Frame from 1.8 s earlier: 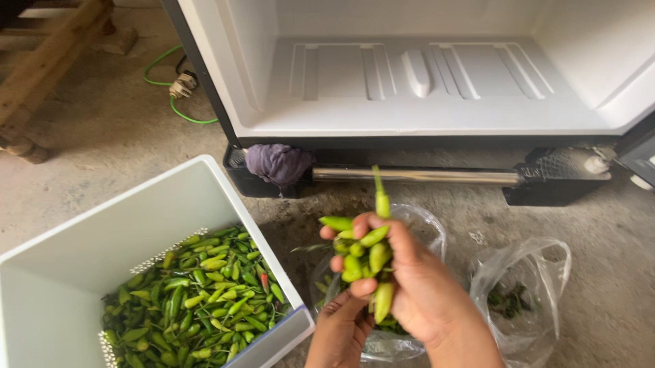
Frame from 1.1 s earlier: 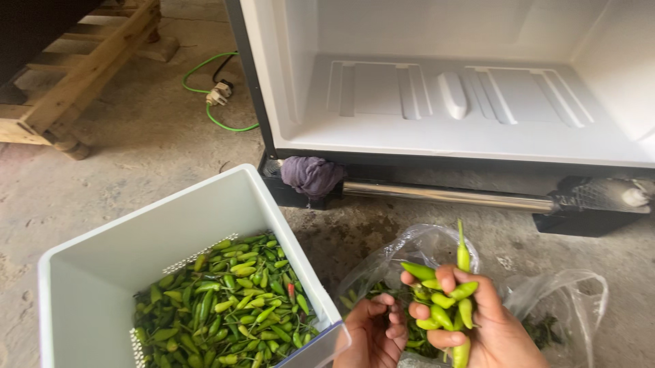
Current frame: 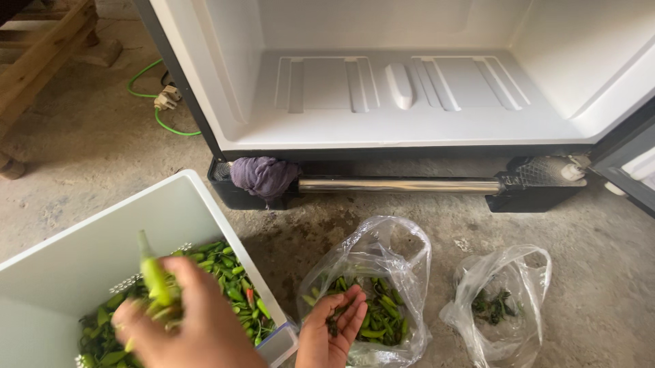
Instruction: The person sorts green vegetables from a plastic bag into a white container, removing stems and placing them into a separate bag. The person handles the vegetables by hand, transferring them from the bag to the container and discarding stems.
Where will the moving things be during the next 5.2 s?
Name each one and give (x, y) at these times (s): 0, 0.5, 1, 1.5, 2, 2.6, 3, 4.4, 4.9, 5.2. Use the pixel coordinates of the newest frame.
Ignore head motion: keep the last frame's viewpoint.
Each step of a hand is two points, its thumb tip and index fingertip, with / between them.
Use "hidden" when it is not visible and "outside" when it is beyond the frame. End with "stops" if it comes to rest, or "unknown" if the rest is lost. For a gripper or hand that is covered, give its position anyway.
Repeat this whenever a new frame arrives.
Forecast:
small bunch of chili stems: (335, 319) (476, 299) hidden hidden hidden hidden hidden hidden hidden hidden
handful of green chilies: hidden hidden hidden hidden (400, 310) (393, 307) (393, 313) (370, 322) (329, 334) (328, 329)
left hand: (330, 293)/(340, 297) (504, 297)/(494, 291) (389, 315)/(399, 301) (350, 334)/(349, 297) (344, 326)/(345, 301) (358, 308)/(364, 295) (359, 301)/(368, 295) (336, 300)/(360, 296) (313, 311)/(328, 310) (314, 307)/(326, 303)
right hand: (135, 310)/(157, 273) (313, 343)/(303, 306) (440, 275)/(424, 267) (377, 355)/(374, 302) (390, 315)/(387, 298) (403, 292)/(388, 286) (402, 287)/(382, 292) (384, 302)/(368, 299) (377, 335)/(376, 306) (350, 355)/(354, 301)

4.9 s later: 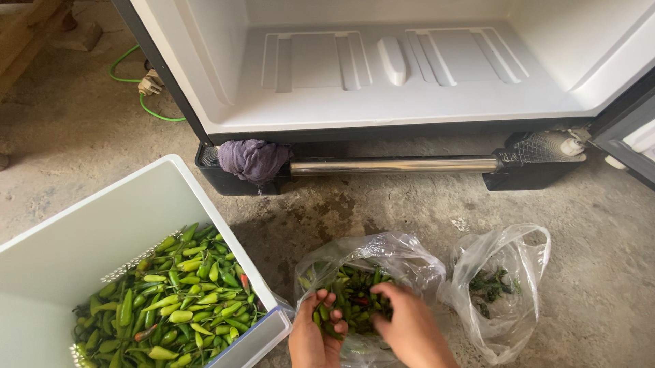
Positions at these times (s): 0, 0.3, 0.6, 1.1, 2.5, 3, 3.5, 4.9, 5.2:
handful of green chilies: (326, 317) (325, 312) (321, 320) (325, 321) (332, 298) (333, 304) (338, 300) (336, 306) (104, 306)
left hand: (309, 294)/(324, 294) (310, 291)/(322, 287) (306, 298)/(319, 292) (310, 300)/(324, 293) (325, 281)/(331, 281) (330, 282)/(332, 283) (326, 283)/(335, 283) (339, 281)/(350, 285) (147, 287)/(110, 263)
right hand: (374, 316)/(373, 288) (347, 336)/(350, 283) (350, 323)/(347, 291) (382, 318)/(384, 287) (365, 307)/(372, 264) (360, 294)/(364, 274) (394, 280)/(384, 281) (406, 278)/(393, 271) (375, 304)/(367, 286)

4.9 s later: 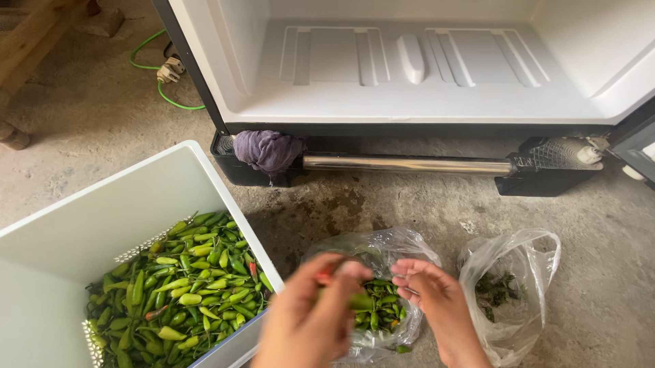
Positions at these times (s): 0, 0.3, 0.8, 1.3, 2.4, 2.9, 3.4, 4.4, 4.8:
handful of green chilies: (346, 294) (124, 279) hidden hidden hidden hidden hidden hidden hidden
handful of green chilies: hidden hidden hidden hidden hidden hidden hidden (389, 280) (365, 247)
clear plastic bag of chilies: (372, 292) (372, 292) (365, 295) (364, 291) (380, 277) (372, 285) (365, 286) stops
left hand: (350, 270)/(360, 275) (165, 264)/(130, 240) (383, 346)/(375, 341) (360, 344)/(358, 336) (383, 336)/(381, 329) (362, 326)/(355, 291) (326, 295)/(323, 237) (340, 301)/(336, 263) (324, 255)/(338, 243)
right hand: (413, 274)/(400, 267) (381, 298)/(373, 280) (410, 306)/(436, 326) (404, 350)/(411, 338) (385, 294)/(377, 265) (366, 320)/(357, 258) (337, 294)/(348, 245) (395, 251)/(380, 248) (371, 215)/(346, 221)

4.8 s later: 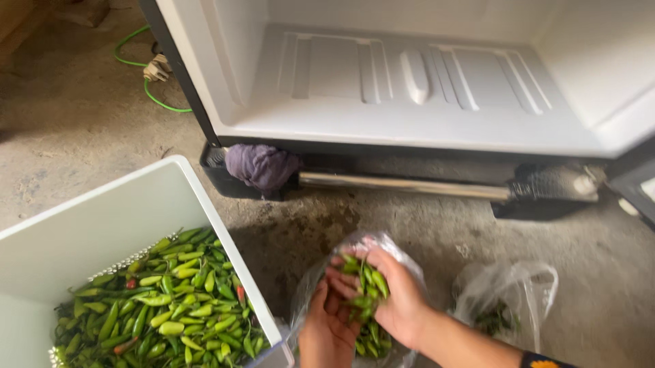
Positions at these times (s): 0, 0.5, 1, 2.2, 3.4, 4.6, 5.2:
handful of green chilies: (365, 284) (353, 320) (355, 332) outside hidden hidden hidden
handful of green chilies: hidden hidden hidden hidden hidden (347, 342) (374, 355)
left hand: (320, 286)/(335, 272) (328, 304)/(343, 292) (330, 311)/(343, 299) (74, 363)/(54, 336) (350, 353)/(338, 295) (333, 320)/(346, 325) (356, 336)/(374, 330)
right hand: (375, 251)/(348, 253) (386, 276)/(350, 287) (391, 293)/(371, 301) (363, 336)/(353, 307) (376, 304)/(354, 285) (399, 309)/(385, 303) (426, 309)/(404, 308)

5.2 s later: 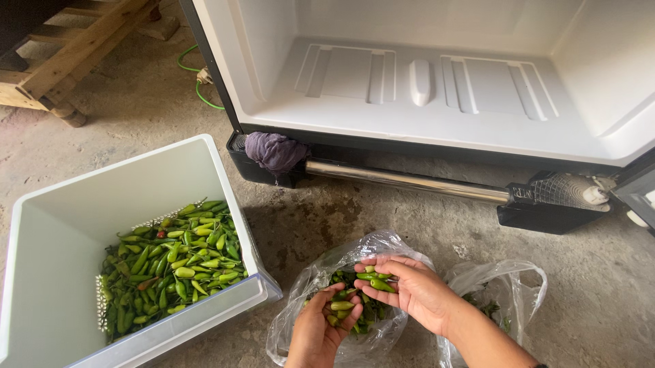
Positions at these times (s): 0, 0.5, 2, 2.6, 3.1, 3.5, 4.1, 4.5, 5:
handful of green chilies: (340, 308) (331, 310) (316, 328) (305, 335) (303, 335) (307, 333) (326, 321) (329, 319) (280, 241)
left hand: (325, 290)/(343, 287) (315, 288)/(330, 281) (299, 303)/(317, 298) (310, 308)/(306, 313) (306, 311)/(304, 312) (310, 312)/(306, 309) (312, 296)/(329, 291) (310, 294)/(324, 290) (253, 210)/(266, 213)
right hand: (378, 262)/(362, 263) (358, 269)/(341, 266) (325, 298)/(310, 286) (357, 309)/(351, 298) (354, 335)/(350, 304) (368, 294)/(359, 289) (364, 277)/(334, 284) (365, 273)/(342, 265) (366, 284)/(356, 279)

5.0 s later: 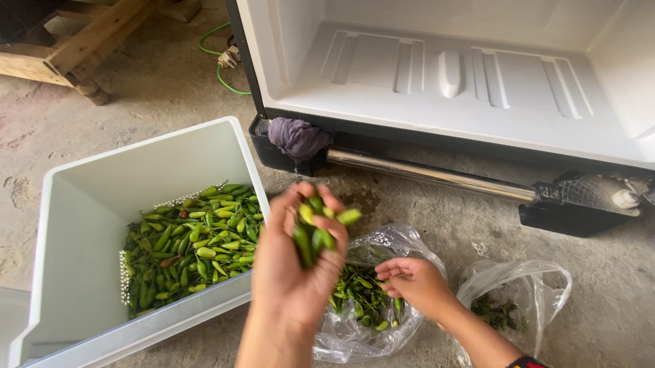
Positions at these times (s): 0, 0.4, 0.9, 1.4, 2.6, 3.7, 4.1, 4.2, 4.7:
handful of green chilies: (317, 227) (142, 244) hidden hidden hidden hidden hidden hidden hidden
handful of green chilies: hidden hidden hidden hidden (381, 291) (368, 303) (380, 300) (381, 297) (341, 276)
small chili stem scrap: hidden hidden hidden hidden hidden (402, 268) (495, 301) (513, 307) hidden
left hand: (291, 194)/(305, 199) (132, 215)/(124, 202) (373, 309)/(388, 296) (365, 297)/(376, 268) (339, 274)/(361, 262) (341, 285)/(356, 274) (354, 278)/(369, 268) (355, 275)/(369, 268) (315, 254)/(332, 248)
right hand: (388, 276)/(377, 271) (397, 306)/(387, 265) (395, 303)/(396, 262) (391, 310)/(383, 260) (402, 276)/(369, 269) (435, 257)/(396, 255) (498, 295)/(490, 291) (498, 307)/(494, 299) (385, 321)/(378, 296)

